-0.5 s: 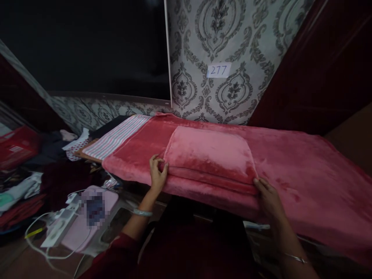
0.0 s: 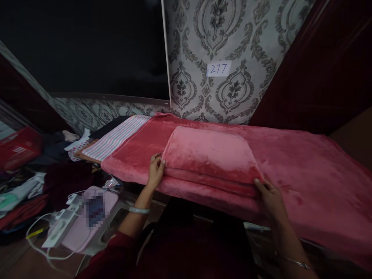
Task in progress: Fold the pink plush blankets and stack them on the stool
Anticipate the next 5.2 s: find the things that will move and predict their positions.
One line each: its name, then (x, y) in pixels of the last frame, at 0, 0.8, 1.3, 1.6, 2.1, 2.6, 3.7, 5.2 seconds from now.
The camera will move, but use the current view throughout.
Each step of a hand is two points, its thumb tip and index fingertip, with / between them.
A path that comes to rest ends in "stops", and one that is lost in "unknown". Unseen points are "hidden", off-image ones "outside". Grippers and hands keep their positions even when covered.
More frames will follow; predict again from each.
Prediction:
pink plush blanket: (212, 159) (210, 160) (208, 158) (206, 156) (203, 154) (204, 155) (208, 158) (203, 155)
left hand: (164, 160)/(164, 163) (165, 163)/(164, 162) (161, 161)/(159, 162) (164, 157)/(161, 152) (182, 162)/(180, 150) (203, 171)/(207, 157) (192, 137)/(190, 131) (171, 144)/(168, 137)
right hand: (253, 179)/(248, 177) (254, 179)/(253, 181) (257, 180)/(257, 186) (256, 169)/(254, 164) (226, 174)/(225, 161) (218, 159)/(211, 150) (196, 158)/(193, 147) (243, 163)/(247, 150)

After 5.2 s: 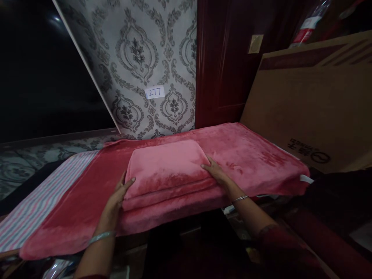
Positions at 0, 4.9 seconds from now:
pink plush blanket: (169, 172) outside
left hand: (132, 176)/(127, 168) outside

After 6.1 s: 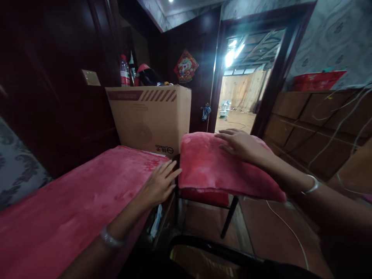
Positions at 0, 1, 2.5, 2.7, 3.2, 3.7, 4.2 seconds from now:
pink plush blanket with white tag: (67, 209) (67, 209) outside outside outside outside outside
left hand: (172, 183)/(180, 170) outside unknown
right hand: (218, 146)/(211, 140) (75, 271)/(68, 258) (79, 270)/(73, 258) (76, 271)/(71, 258) (71, 262)/(66, 257) outside outside

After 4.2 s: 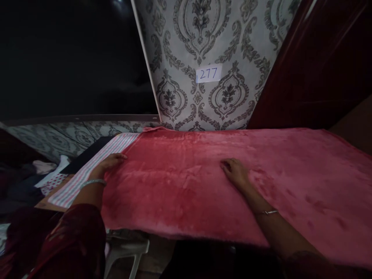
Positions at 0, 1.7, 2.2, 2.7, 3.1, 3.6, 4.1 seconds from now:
pink plush blanket with white tag: (209, 180) (210, 181) (213, 183) (224, 190) (240, 182) (270, 156) (247, 169)
left hand: (125, 161)/(126, 159) (93, 143)/(96, 141) (90, 142)/(94, 140) (91, 137)/(93, 134) (64, 110)/(61, 104) outside (68, 99)/(60, 97)
right hand: (222, 165)/(220, 163) (216, 171)/(214, 163) (221, 165)/(217, 167) (241, 146)/(237, 147) (272, 136)/(279, 138) outside (302, 103)/(302, 106)

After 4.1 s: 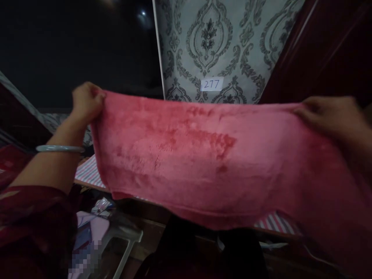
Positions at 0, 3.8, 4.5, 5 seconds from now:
pink plush blanket with white tag: (232, 163) (204, 159) (204, 148) (207, 144)
left hand: (103, 94)/(97, 92) (199, 137)/(199, 134) (189, 122)/(190, 121) (193, 112)/(191, 110)
right hand: (281, 114)/(283, 116) (313, 147)/(316, 151) outside outside

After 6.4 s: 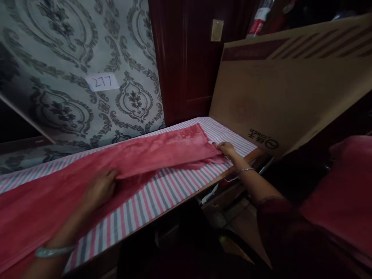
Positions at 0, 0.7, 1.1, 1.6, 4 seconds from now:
pink plush blanket with white tag: (99, 182) (110, 175) (111, 172) (114, 174) (91, 186)
left hand: (112, 180)/(118, 175) (119, 188)/(123, 185) (128, 188)/(130, 179) (135, 190)/(137, 186) (107, 193)/(108, 187)

